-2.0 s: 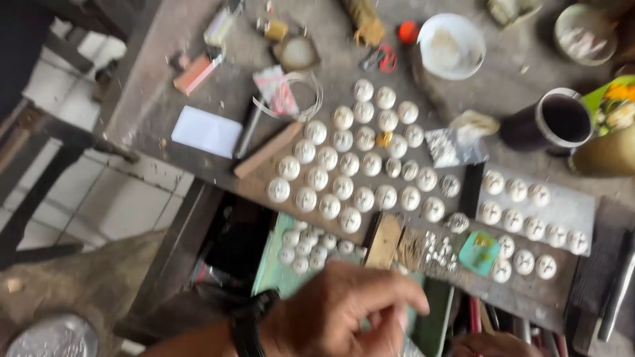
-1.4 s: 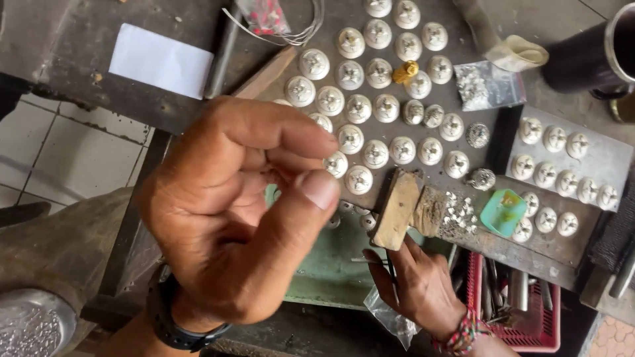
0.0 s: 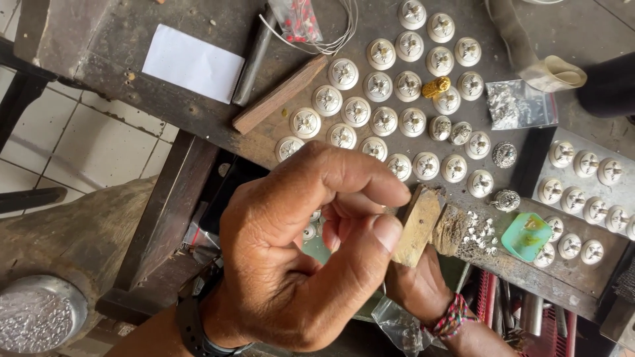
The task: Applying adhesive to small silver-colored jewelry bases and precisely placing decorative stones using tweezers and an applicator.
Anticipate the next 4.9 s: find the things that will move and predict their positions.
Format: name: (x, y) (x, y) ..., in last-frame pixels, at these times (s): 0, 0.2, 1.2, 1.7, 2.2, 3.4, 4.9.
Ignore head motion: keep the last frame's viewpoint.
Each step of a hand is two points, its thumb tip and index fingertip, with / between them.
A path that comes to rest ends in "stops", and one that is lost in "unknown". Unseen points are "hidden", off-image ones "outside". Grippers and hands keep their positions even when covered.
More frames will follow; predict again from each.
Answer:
round silver domed jewelry base: hidden hidden outside (547, 312) (431, 272) (445, 284) (504, 284)
thin applicator brush with yellow tip: hidden (389, 298) outside outside outside outside (593, 337)
left hand: (382, 224)/(394, 202) (414, 251)/(415, 220) outside (550, 340)/(556, 300) (451, 262)/(458, 291) (441, 311)/(442, 264) (507, 303)/(507, 268)

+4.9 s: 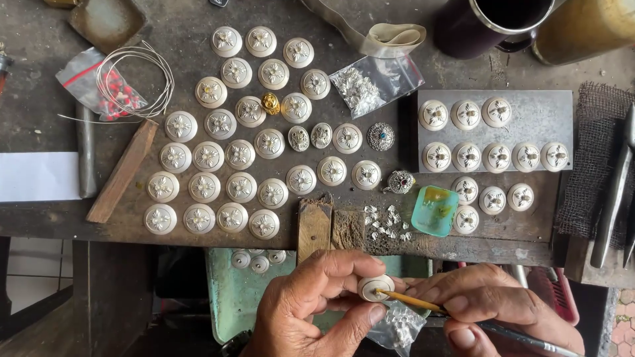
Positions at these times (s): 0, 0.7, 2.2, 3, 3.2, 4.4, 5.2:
round silver domed jewelry base: (376, 289) (376, 289) (379, 290) (378, 291) (378, 291) (387, 295) (379, 289)
thin applicator brush with yellow tip: (474, 321) (475, 317) (450, 320) (492, 336) (490, 329) outside (488, 278)
long metal tweezers: hidden hidden hidden hidden hidden outside (507, 295)
left hand: (381, 309)/(377, 269) (381, 314)/(377, 268) (389, 323)/(376, 267) (390, 320)/(376, 267) (393, 320)/(378, 269) (400, 316)/(386, 270) (388, 312)/(378, 267)
right hand: (453, 329)/(451, 324) (458, 318)/(454, 321) (458, 342)/(443, 306) (468, 356)/(461, 341) (463, 334)/(456, 326) outside (438, 267)/(459, 266)

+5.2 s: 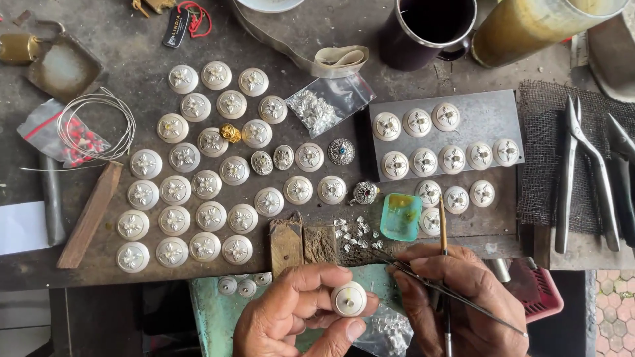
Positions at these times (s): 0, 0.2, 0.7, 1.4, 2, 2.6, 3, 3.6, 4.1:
round silver domed jewelry base: (349, 299) (348, 299) (348, 297) (331, 298) (338, 302) (349, 301) stops
thin applicator brush with yellow tip: (444, 278) (437, 272) (442, 272) (453, 338) (450, 328) (448, 312) (442, 307) (441, 314) (441, 312)
long metal tweezers: (451, 294) (442, 287) (451, 281) (389, 349) (461, 346) (447, 303) (441, 296) (451, 323) (454, 329)
left hand: (360, 322)/(346, 278) (362, 323)/(348, 278) (363, 323)/(350, 276) (339, 329)/(335, 276) (354, 330)/(338, 281) stops
right hand: (399, 272)/(418, 269) (391, 268)/(408, 262) (393, 264)/(414, 262) outside (411, 349)/(431, 328) (416, 318)/(429, 298) (407, 313)/(420, 295) (403, 323)/(425, 310) (404, 328)/(427, 318)

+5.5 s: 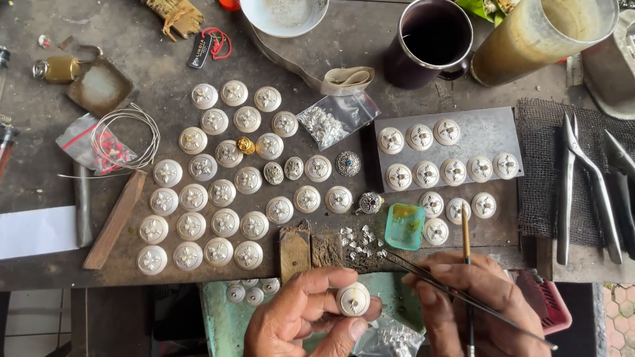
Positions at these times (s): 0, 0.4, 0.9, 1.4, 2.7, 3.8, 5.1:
round silver domed jewelry base: (353, 299) (352, 300) (352, 300) (352, 300) (340, 300) (362, 317) (358, 312)
thin applicator brush with yellow tip: (468, 283) (433, 276) (432, 272) (436, 274) (449, 313) (454, 305) (454, 314)
long metal tweezers: (468, 299) (433, 285) (434, 280) (439, 282) (453, 325) (444, 296) (453, 312)
left hand: (359, 318)/(350, 275) (361, 320)/(353, 275) (362, 321)/(354, 275) (362, 319)/(352, 277) (355, 319)/(336, 277) (367, 337)/(362, 296) (365, 335)/(359, 292)
right hand: (429, 282)/(440, 274) (395, 264)/(403, 255) (395, 264)/(404, 249) (397, 264)/(406, 252) (410, 326)/(407, 323) (427, 312)/(429, 293) (423, 321)/(432, 305)

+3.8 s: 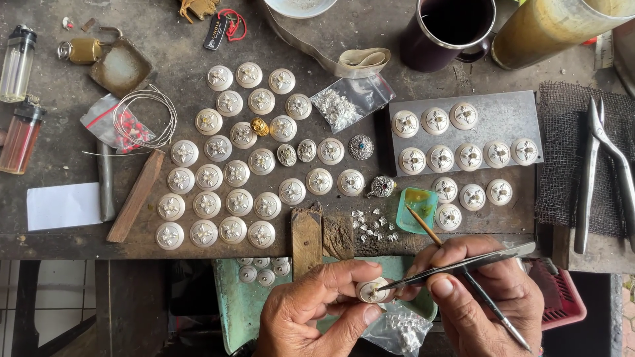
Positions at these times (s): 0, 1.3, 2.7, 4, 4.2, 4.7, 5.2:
thin applicator brush with yellow tip: (467, 277) (467, 286) (467, 290) (461, 285) (461, 284) (466, 287) (466, 288)
long metal tweezers: (457, 268) (466, 284) (474, 300) stops
right hand: (440, 283)/(442, 266) (435, 292)/(445, 278) (437, 303)/(447, 286) (430, 300)/(441, 283) (431, 300)/(441, 282) (441, 297)/(446, 283) (434, 302)/(441, 288)

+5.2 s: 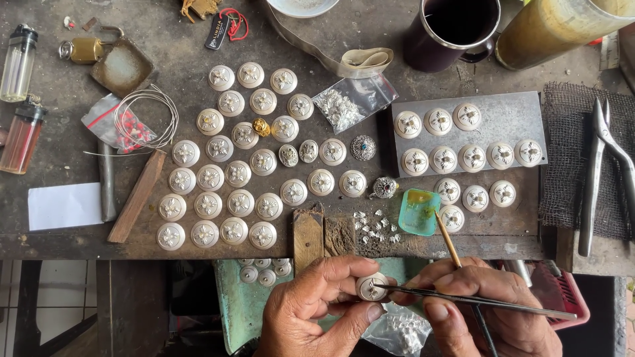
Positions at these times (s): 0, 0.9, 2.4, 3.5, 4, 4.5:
round silver domed jewelry base: (372, 288) (381, 311) (380, 296) (376, 289) stops
thin applicator brush with yellow tip: (468, 291) (553, 350) (500, 329) (481, 301) (482, 299) (626, 318)
long metal tweezers: (474, 300) (546, 328) (492, 314) (478, 293) (480, 292) (621, 322)
left hand: (381, 310)/(373, 268) (393, 336)/(386, 294) (390, 320)/(381, 275) (384, 309)/(378, 267) (385, 310)/(378, 266) (385, 308)/(381, 274)
right hand: (436, 304)/(443, 290) (507, 334)/(526, 318) (460, 327)/(467, 310) (447, 301)/(455, 286) (450, 301)/(458, 283) (586, 314)/(597, 304)

